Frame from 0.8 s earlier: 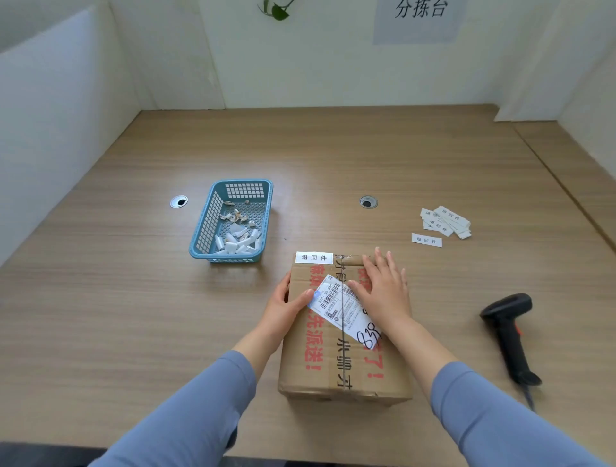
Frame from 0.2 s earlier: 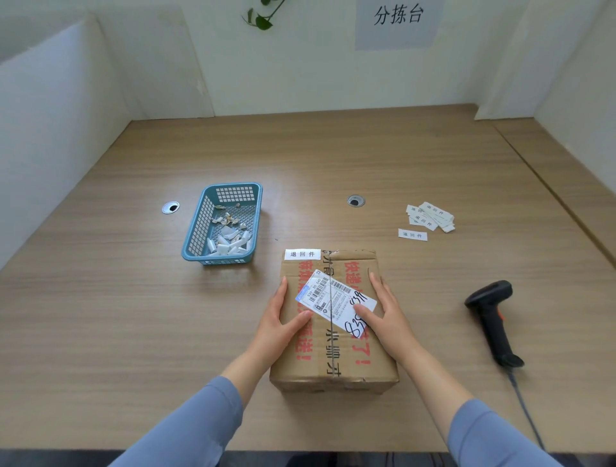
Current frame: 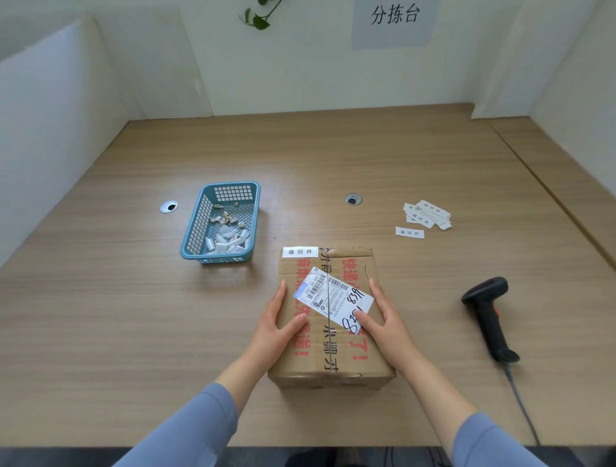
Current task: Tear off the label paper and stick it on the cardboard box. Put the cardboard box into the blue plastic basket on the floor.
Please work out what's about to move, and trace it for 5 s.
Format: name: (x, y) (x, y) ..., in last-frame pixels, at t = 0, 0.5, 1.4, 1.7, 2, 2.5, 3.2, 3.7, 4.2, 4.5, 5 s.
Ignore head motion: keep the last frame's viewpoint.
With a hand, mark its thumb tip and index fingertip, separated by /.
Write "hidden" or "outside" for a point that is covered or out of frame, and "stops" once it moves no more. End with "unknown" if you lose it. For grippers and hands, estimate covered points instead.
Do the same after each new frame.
brown cardboard box with labels: (331, 315) (331, 316) (332, 297) (332, 240) (334, 179) (318, 146) (304, 138) (236, 155) (123, 217) outside outside
left hand: (306, 317)/(285, 281) (300, 330)/(283, 294) (308, 314)/(284, 274) (305, 258)/(279, 216) (305, 200)/(273, 150) (287, 175)/(249, 119) (273, 168)/(234, 112) (211, 189)/(157, 139) (104, 258)/(19, 220) outside outside
right hand: (354, 313)/(369, 278) (357, 322)/(371, 286) (355, 308)/(374, 267) (357, 254)/(383, 208) (366, 194)/(396, 142) (350, 163)/(383, 99) (337, 156)/(367, 93) (272, 170)/(292, 104) (169, 222)/(176, 157) (61, 284)/(60, 211) outside

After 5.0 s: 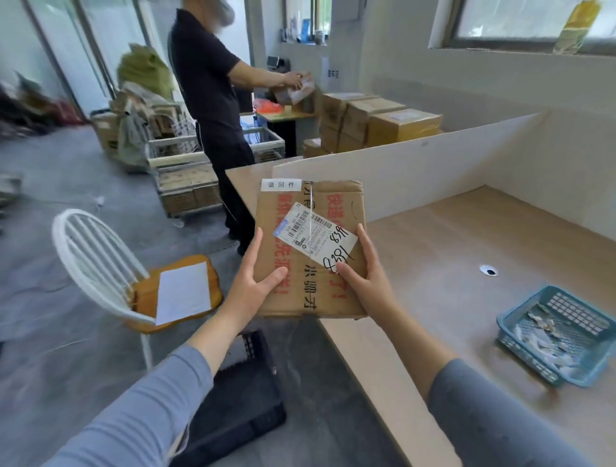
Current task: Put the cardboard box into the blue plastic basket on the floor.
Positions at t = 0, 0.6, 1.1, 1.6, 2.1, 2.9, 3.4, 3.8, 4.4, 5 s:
brown cardboard box with labels: (311, 247) (167, 242) (122, 249) (155, 240) (172, 277) (198, 354) (214, 384) (221, 393) stops
left hand: (289, 264)/(261, 223) (147, 264)/(110, 231) (105, 273)/(57, 244) (141, 256)/(104, 234) (160, 293)/(134, 277) (188, 368)/(170, 355) (205, 397)/(190, 385) (212, 408)/(198, 393) (213, 416)/(200, 395) (197, 393)/(186, 387)
right hand: (335, 262)/(358, 223) (198, 250)/(212, 209) (154, 254)/(165, 215) (179, 243)/(188, 213) (192, 278)/(201, 255) (210, 355)/(219, 336) (226, 387)/(230, 364) (232, 398)/(236, 375) (236, 404)/(237, 377) (220, 398)/(222, 370)

